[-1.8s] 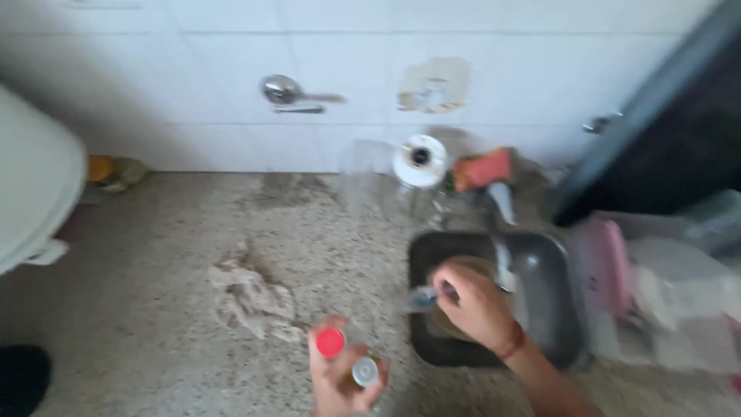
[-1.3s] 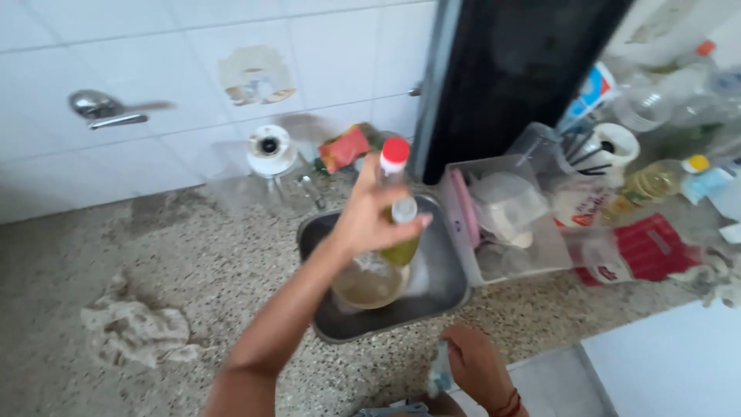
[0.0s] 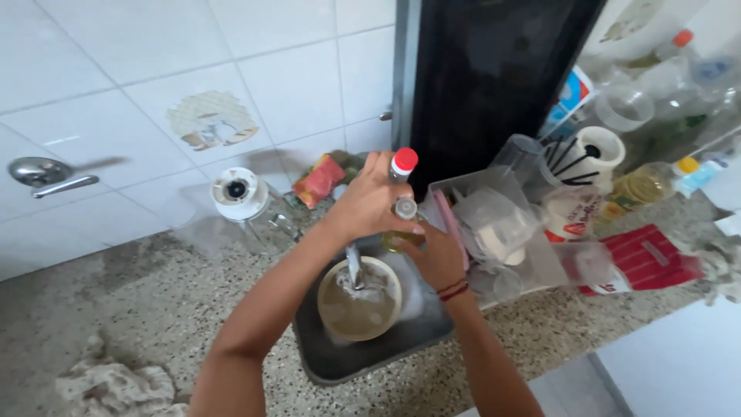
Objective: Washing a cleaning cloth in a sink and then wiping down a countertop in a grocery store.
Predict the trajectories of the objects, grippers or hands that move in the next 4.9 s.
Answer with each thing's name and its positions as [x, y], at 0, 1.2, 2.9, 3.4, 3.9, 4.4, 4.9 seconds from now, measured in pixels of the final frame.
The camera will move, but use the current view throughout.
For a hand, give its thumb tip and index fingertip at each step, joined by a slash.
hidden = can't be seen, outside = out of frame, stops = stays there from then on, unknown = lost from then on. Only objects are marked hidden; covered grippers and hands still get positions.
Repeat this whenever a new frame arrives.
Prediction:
yellow dish soap bottle: [401, 228] [380, 179] stops
clear bottle with red cap: [399, 176] [460, 292] [689, 102] hidden hidden hidden hidden
tall translucent plastic cup: [199, 226] [199, 226] [199, 226] [199, 226] [199, 226] [199, 226] [199, 208]
glass blender jar with white base: [247, 211] [247, 211] [247, 211] [247, 211] [247, 211] [257, 202] [300, 197]
left hand: [416, 232]/[407, 201] [493, 322]/[478, 278] [656, 111]/[654, 109] [450, 320]/[448, 311] outside/[138, 414] [160, 343]/[157, 334] [222, 226]/[173, 211]
right hand: [387, 240]/[409, 227] [540, 382]/[550, 316] outside unknown

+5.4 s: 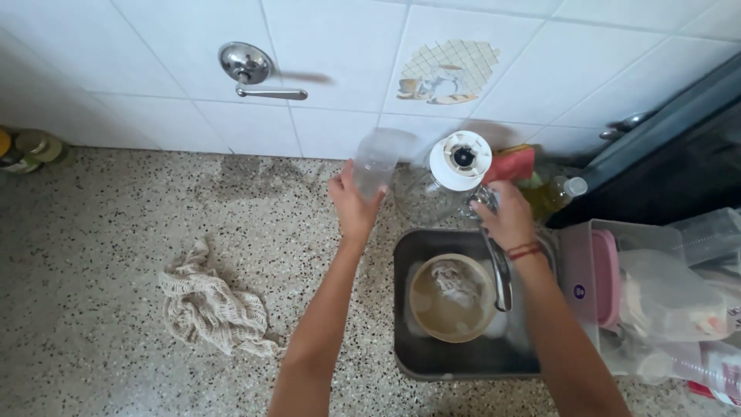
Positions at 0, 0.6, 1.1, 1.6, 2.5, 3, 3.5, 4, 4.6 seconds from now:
white cleaning cloth: [214, 307] [205, 295] [181, 174] [310, 185] [292, 182] [367, 192] [369, 317] [192, 396] [312, 267]
tall translucent plastic cup: [375, 162] [368, 167] [368, 167] [368, 167] [362, 197] [486, 309] [391, 217] [370, 174] [366, 166]
left hand: [384, 188]/[349, 161] [227, 283]/[195, 272] [222, 156]/[185, 151] [330, 204]/[339, 185] [318, 199]/[302, 167] [390, 214]/[382, 185] [397, 358]/[394, 328] outside/[177, 409] [330, 284]/[325, 265]
right hand: [473, 202]/[491, 185] [460, 316]/[457, 301] [458, 335]/[457, 325] [437, 355]/[438, 344] [348, 209]/[365, 166] [489, 334]/[524, 286] [401, 245]/[424, 199] [366, 225]/[384, 175] [465, 396]/[481, 343]

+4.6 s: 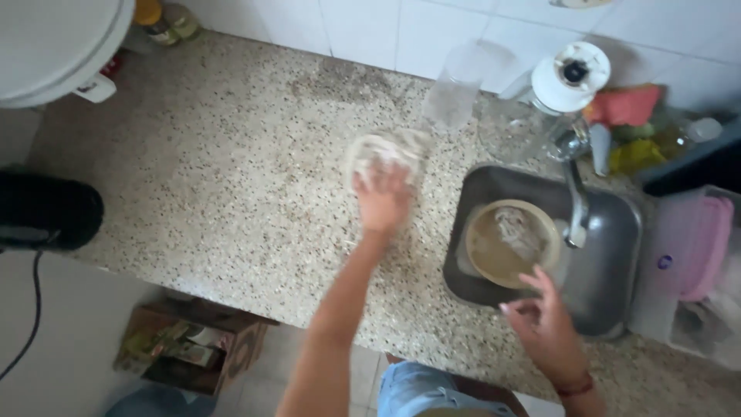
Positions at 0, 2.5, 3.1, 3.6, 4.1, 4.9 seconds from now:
white cleaning cloth: [386, 162] [290, 65] [362, 156] [158, 236] [464, 325] [530, 307]
left hand: [400, 180]/[399, 161] [319, 81]/[293, 55] [379, 170]/[384, 141] [169, 235]/[148, 215] [477, 367]/[494, 326] [532, 274]/[528, 276]
right hand: [506, 311]/[536, 271] [407, 328]/[412, 309] [410, 347]/[419, 328] [368, 323]/[373, 302] [595, 235]/[597, 223] [582, 187]/[589, 184]

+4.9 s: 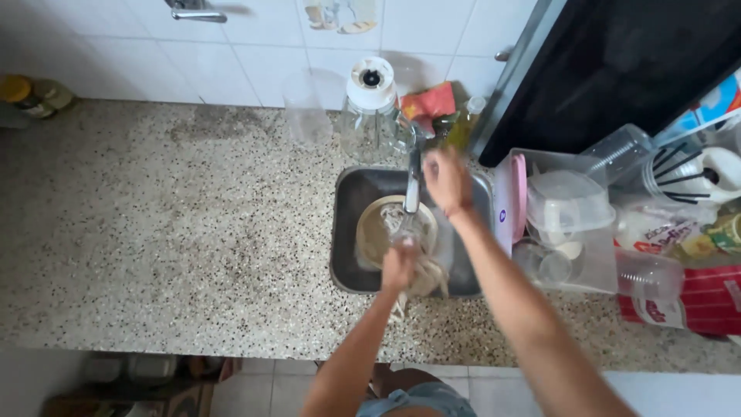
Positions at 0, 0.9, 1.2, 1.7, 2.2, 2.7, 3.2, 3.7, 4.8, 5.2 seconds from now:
white cleaning cloth: [419, 276] [401, 245] [406, 249] [408, 250] [401, 234] [400, 251] [395, 245] [403, 244] [396, 224] [386, 221]
round beige bowl: [394, 231] [394, 231] [394, 231] [394, 231] [394, 231] [394, 231] [400, 237] [420, 238] stops
left hand: [412, 246]/[415, 250] [402, 197]/[411, 203] [404, 210]/[407, 214] [419, 200]/[417, 201] [405, 203]/[410, 205] [406, 224]/[400, 227] [421, 231]/[414, 224] [406, 223]/[408, 213] [382, 195]/[374, 202] [393, 207]/[411, 218]
right hand: [424, 163]/[429, 160] [408, 214]/[406, 205] [401, 208]/[397, 193] [423, 214]/[429, 201] [396, 215]/[407, 203] [413, 222]/[415, 219] [427, 257]/[443, 246] [456, 217]/[454, 212] [403, 219]/[412, 211] [385, 217]/[396, 232]

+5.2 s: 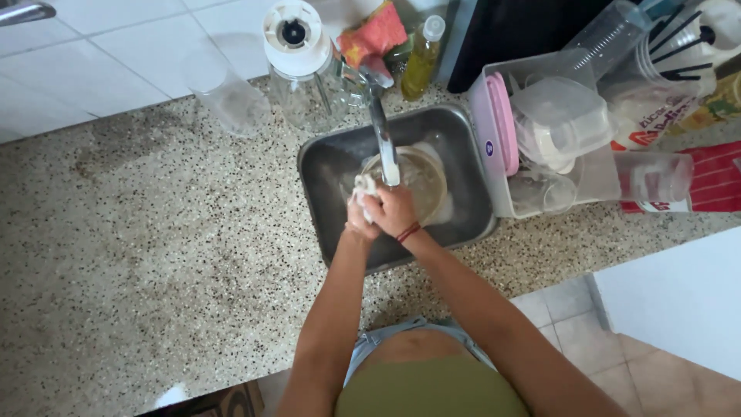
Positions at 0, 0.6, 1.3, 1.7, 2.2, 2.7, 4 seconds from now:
white cleaning cloth: [366, 195] [381, 213] [395, 196] [391, 202] [394, 201] [408, 239] [326, 296]
left hand: [368, 176]/[391, 179] [402, 227]/[402, 212] [388, 197]/[381, 166] [400, 215]/[393, 207] [398, 207]/[386, 201] [404, 256]/[402, 229] [253, 352]/[253, 329]
right hand: [364, 194]/[381, 206] [372, 201]/[367, 187] [391, 176]/[392, 170] [381, 205]/[380, 179] [393, 205]/[397, 194] [403, 265]/[401, 226] [350, 338]/[339, 334]

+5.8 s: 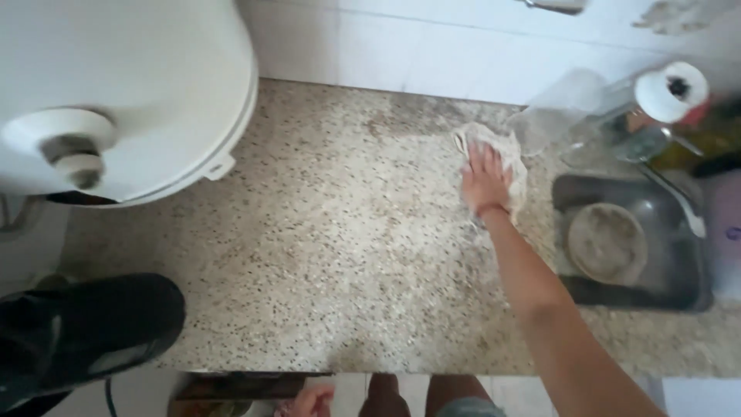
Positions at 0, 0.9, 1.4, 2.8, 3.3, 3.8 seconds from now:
white cleaning cloth: [491, 162] [301, 310] [519, 254] [625, 234] [631, 222] [631, 231]
left hand: [320, 399]/[333, 391] [347, 402]/[358, 397] [421, 373]/[434, 372] [640, 266]/[628, 220] [611, 227]/[596, 218] [652, 240]/[640, 217]
right hand: [464, 169]/[470, 145] [290, 357]/[250, 339] [492, 255]/[501, 227] [642, 223]/[629, 217] [692, 204]/[694, 201] [664, 155]/[688, 142]

